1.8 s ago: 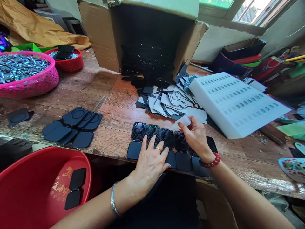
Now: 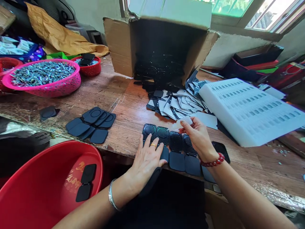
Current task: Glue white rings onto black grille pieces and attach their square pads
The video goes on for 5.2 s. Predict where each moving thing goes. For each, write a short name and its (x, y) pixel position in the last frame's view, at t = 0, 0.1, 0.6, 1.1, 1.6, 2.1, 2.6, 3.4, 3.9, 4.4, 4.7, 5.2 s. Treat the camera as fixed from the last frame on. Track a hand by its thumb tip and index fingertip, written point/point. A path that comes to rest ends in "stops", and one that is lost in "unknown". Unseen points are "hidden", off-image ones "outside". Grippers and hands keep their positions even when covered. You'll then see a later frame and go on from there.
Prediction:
small white glue bottle: (183, 123) (181, 120) (177, 118) (168, 124) (178, 119) (172, 117) (163, 114) (151, 117) (165, 115) (209, 137) (247, 157) (295, 167)
black square pad with embossed circle: (151, 182) (152, 182) (153, 182) (148, 180) (143, 178) (137, 177) (139, 178) (140, 178) (139, 178) (133, 177) (131, 174) hidden
left hand: (165, 160)/(163, 144) (166, 160)/(163, 144) (166, 161)/(163, 144) (167, 161)/(163, 144) (166, 161)/(163, 144) (154, 154)/(151, 138) (154, 156)/(151, 140) (154, 157)/(151, 140) (154, 156)/(151, 140) (150, 154)/(150, 140) (145, 151)/(148, 139) unknown
right hand: (180, 120)/(184, 121) (176, 119)/(181, 120) (172, 120)/(177, 121) (164, 126)/(169, 127) (173, 121)/(177, 122) (166, 115)/(171, 117) (158, 115)/(162, 115) (147, 119)/(150, 119) (160, 116)/(166, 116) (208, 140)/(208, 136) (247, 161)/(249, 155) (283, 163)/(289, 165)

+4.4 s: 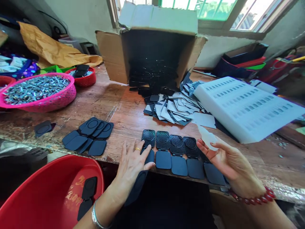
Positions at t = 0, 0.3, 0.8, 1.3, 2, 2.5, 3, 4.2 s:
small white glue bottle: (208, 138) (243, 155) (283, 158) (304, 165) (297, 164) (293, 164) stops
white ring: hidden hidden hidden hidden hidden (236, 147) (229, 149) (225, 147)
black square pad with embossed circle: (136, 188) (133, 185) hidden hidden (165, 177) (194, 177) (201, 177) (182, 181)
right hand: (208, 141)/(207, 137) (248, 160)/(250, 152) (284, 157)/(290, 158) (298, 153)/outside (255, 106)/(251, 105) (232, 143)/(229, 143) (229, 145)/(225, 147) (263, 103)/(260, 106)

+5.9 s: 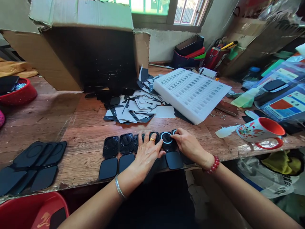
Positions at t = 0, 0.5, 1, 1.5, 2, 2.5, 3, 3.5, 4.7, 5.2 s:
white ring: hidden hidden (198, 90) (154, 136) stops
white ring: hidden hidden hidden hidden hidden hidden hidden (144, 132) (140, 140) (140, 140)
black square pad with embossed circle: (152, 173) (145, 175) (133, 183) (141, 183) (140, 184) (135, 185) (117, 193) (128, 191) (126, 184) (116, 191)
left hand: (162, 151)/(162, 140) (158, 150)/(158, 139) (143, 154)/(143, 147) (151, 157)/(150, 147) (151, 158)/(150, 147) (147, 156)/(147, 146) (129, 160)/(131, 152) (140, 161)/(137, 149) (136, 155)/(136, 145) (125, 161)/(126, 150)
right hand: (175, 138)/(170, 140) (196, 97)/(191, 99) (201, 87)/(199, 87) (157, 130)/(156, 131) (157, 133)/(154, 137) (198, 89)/(194, 91) (198, 87)/(198, 90) (147, 125)/(146, 127) (165, 112)/(163, 114) (199, 88)/(201, 90)

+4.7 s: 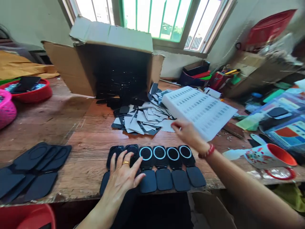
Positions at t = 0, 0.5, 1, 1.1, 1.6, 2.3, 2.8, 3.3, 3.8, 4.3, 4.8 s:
white ring: hidden hidden hidden (143, 137) (132, 152) stops
white ring: hidden hidden hidden hidden hidden hidden (209, 106) (124, 151) (116, 153) stops
black square pad with embossed circle: (128, 204) (115, 211) (116, 214) (116, 214) (117, 213) (115, 201) (116, 201) (101, 211) (102, 214) (101, 215) (87, 224)
left hand: (141, 170)/(141, 158) (128, 175)/(130, 163) (132, 178)/(130, 162) (131, 178)/(130, 161) (131, 178)/(130, 162) (126, 168)/(130, 159) (127, 170)/(130, 160) (116, 175)/(116, 164) (116, 178)/(116, 163) (117, 177)/(118, 163) (109, 177)/(114, 161)
right hand: (174, 127)/(172, 129) (207, 107)/(209, 109) (168, 118)/(168, 117) (147, 134)/(148, 134) (136, 147)/(133, 149) (191, 106)/(188, 108) (208, 102)/(210, 105) (130, 142)/(129, 144) (121, 146)/(119, 149) (126, 151)/(122, 156) (138, 141)/(135, 144)

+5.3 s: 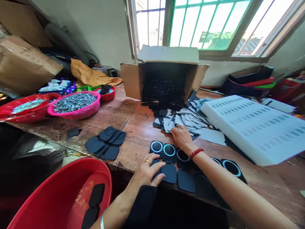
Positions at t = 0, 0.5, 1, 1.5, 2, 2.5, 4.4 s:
black square pad with embossed circle: (143, 204) (139, 196) (132, 185) (141, 192) (135, 186) (128, 175) hidden
black square pad with embossed circle: hidden hidden (161, 147) (170, 153) (182, 145) (165, 136) hidden
black square pad with embossed circle: hidden hidden (163, 169) (170, 174) (165, 171) (153, 158) (172, 160)
pad backing sheet: (171, 126) (178, 125) (162, 159) (170, 165) (167, 159) (154, 149) (175, 158)
left hand: (160, 174)/(164, 164) (159, 171)/(160, 156) (160, 160)/(161, 154) (167, 165)/(170, 162) (162, 162)/(163, 162) (149, 151)/(150, 145) unknown
right hand: (171, 131)/(170, 135) (185, 119)/(186, 117) (168, 148)/(168, 144) (175, 148)/(173, 153) (188, 137)/(188, 141) (178, 146)/(172, 143) (178, 156)/(173, 156)

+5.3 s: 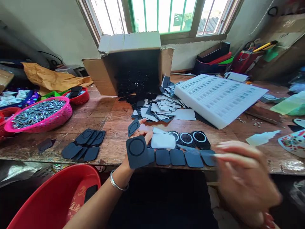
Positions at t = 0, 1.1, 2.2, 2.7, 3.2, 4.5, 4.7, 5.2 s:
white ring: (139, 135) (139, 135) (139, 135) (133, 137) hidden (137, 136) stops
black hinged grille piece: (136, 148) (136, 148) (136, 148) (134, 148) hidden (137, 155) stops
black square pad with embossed circle: (137, 151) (132, 180) (125, 174) (124, 171) hidden (110, 170) (111, 170) (113, 171)
black square pad with embossed circle: (133, 127) (135, 142) (122, 145) (119, 144) hidden (118, 145) stops
black square pad with embossed circle: (203, 153) (209, 164) (147, 132) (136, 133) (131, 130) (144, 146) (145, 147) (144, 149)
left hand: (155, 131)/(154, 124) (159, 153)/(150, 142) (139, 154)/(134, 139) (134, 151)/(132, 142) unknown
right hand: (215, 155)/(216, 156) (229, 179)/(227, 174) (149, 133)/(154, 136) (140, 132)/(145, 134) (135, 130)/(140, 133) (147, 140)/(153, 144) (147, 142)/(154, 147) (146, 143)/(153, 148)

